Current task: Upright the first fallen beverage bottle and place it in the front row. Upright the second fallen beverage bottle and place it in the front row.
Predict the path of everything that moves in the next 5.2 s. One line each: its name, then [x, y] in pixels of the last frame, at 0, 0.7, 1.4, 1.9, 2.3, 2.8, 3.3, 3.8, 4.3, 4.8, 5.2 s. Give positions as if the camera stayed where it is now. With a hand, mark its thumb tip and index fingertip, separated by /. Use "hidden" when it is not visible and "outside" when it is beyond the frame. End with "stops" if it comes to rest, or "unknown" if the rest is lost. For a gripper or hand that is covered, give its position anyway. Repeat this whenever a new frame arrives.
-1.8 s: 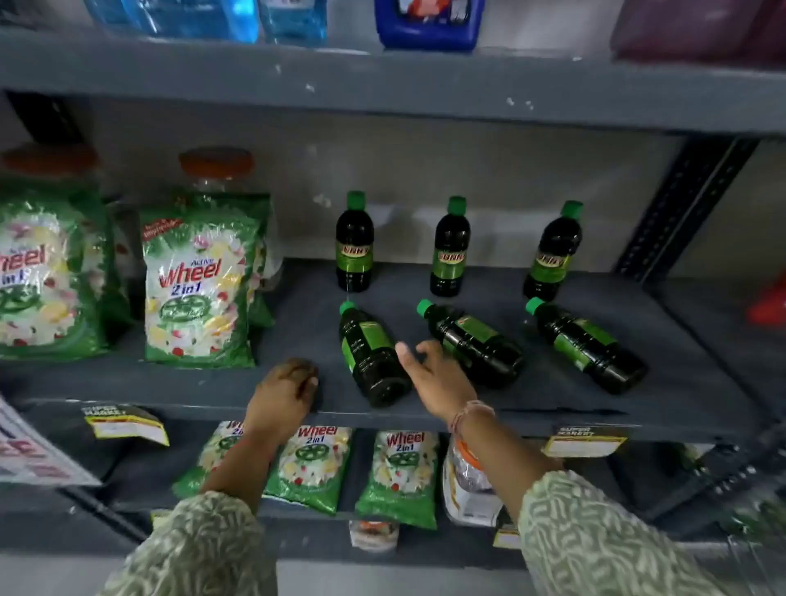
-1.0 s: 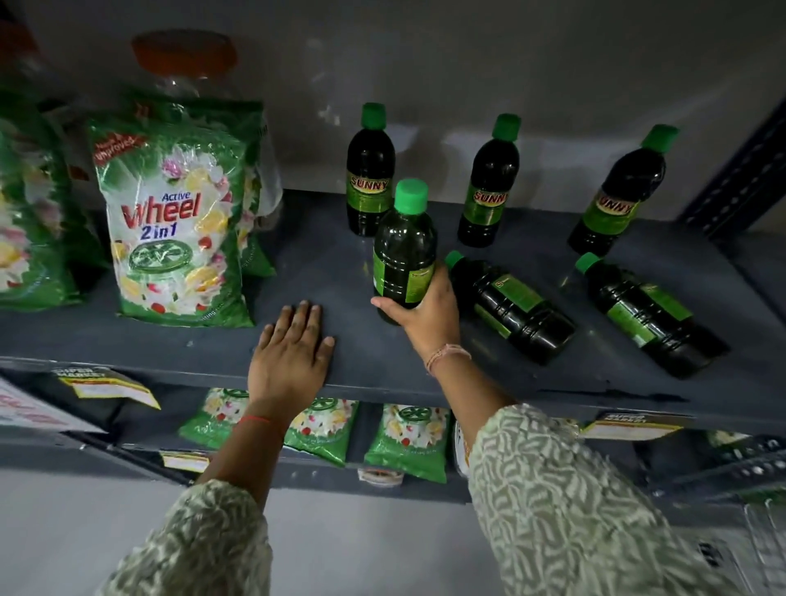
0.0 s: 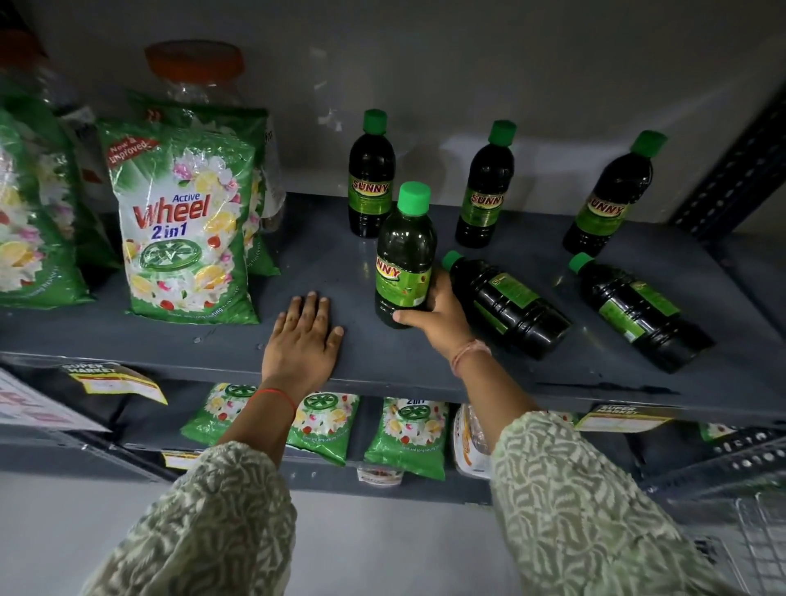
dark Sunny bottle with green cap: [405, 258] [406, 258] [406, 269] [405, 305] stops
dark Sunny bottle with green cap: [507, 304] [507, 304] [507, 304] [507, 304] [496, 302] [504, 255] [502, 255] [495, 261] [498, 264] [498, 263] [516, 310]
left hand: [336, 323]/[322, 291] [336, 323]/[321, 291] [335, 323]/[321, 292] [338, 328]/[326, 296] [348, 327]/[338, 296] stops
right hand: [390, 316]/[412, 273] [399, 323]/[423, 279] [389, 333]/[414, 299] [393, 379]/[445, 316] [476, 325]/[501, 303] [460, 286]/[514, 274] [473, 310]/[511, 270] [485, 318]/[496, 290] [475, 319]/[507, 288] [476, 322]/[502, 290] [490, 373]/[514, 340]

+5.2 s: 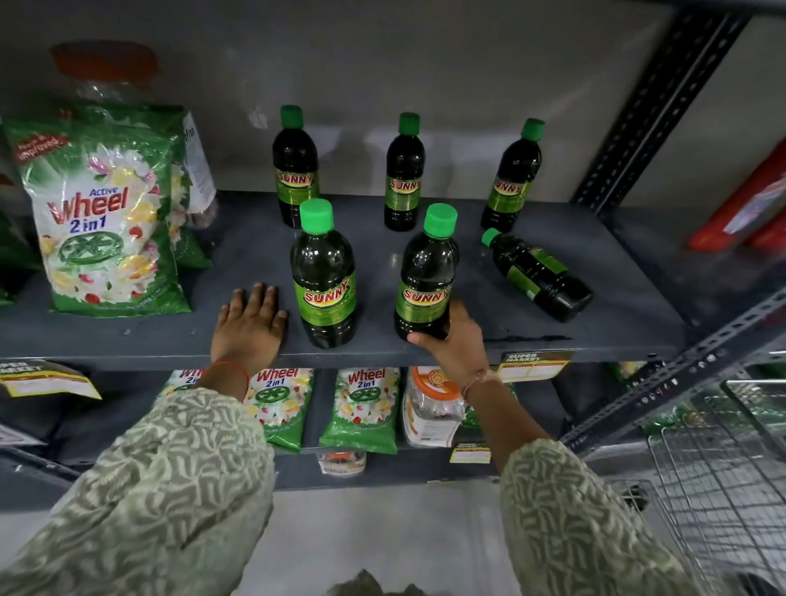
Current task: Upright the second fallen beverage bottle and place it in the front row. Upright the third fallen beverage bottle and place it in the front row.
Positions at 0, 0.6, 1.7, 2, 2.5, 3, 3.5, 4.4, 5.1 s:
dark Sunny bottle with green cap: [537, 274] [537, 274] [528, 231] [528, 238] [518, 237] [512, 239] [512, 239] [517, 263] [526, 283]
left hand: [280, 309]/[270, 282] [379, 375]/[359, 343] [416, 355]/[380, 339] [414, 350]/[381, 337] [408, 352]/[377, 344] [406, 352]/[376, 345] [406, 350]/[377, 345] [409, 351]/[378, 344] [405, 358]/[380, 339]
right hand: [410, 335]/[432, 306] [470, 321]/[507, 285] [496, 264]/[541, 249] [494, 276]/[540, 255] [495, 285]/[525, 256] [503, 295]/[508, 267] [495, 289]/[516, 268] [493, 319]/[518, 290] [482, 342]/[533, 305]

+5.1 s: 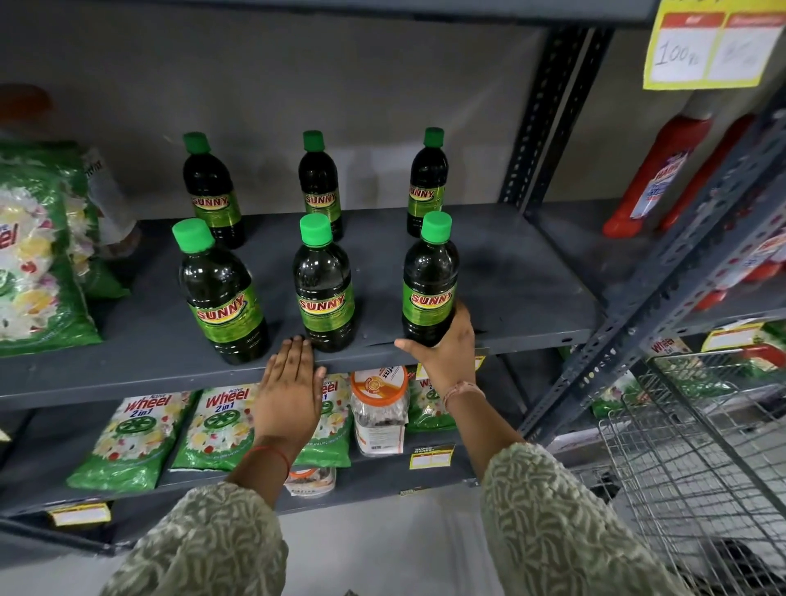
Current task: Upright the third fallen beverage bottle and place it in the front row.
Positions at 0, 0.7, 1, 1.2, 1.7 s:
dark Sunny bottle with green cap: [323, 285] [334, 284] [350, 282] [351, 279] [359, 278]
dark Sunny bottle with green cap: [430, 281] [472, 279] [490, 276] stops
left hand: [318, 366]/[300, 350] [356, 337]/[323, 316] [371, 334]/[336, 313] [362, 341]/[321, 319] [264, 350]/[221, 323]
right hand: [393, 342]/[444, 303] [441, 333]/[477, 306] [457, 331]/[494, 306] [449, 337]/[513, 312] [341, 342]/[372, 303]

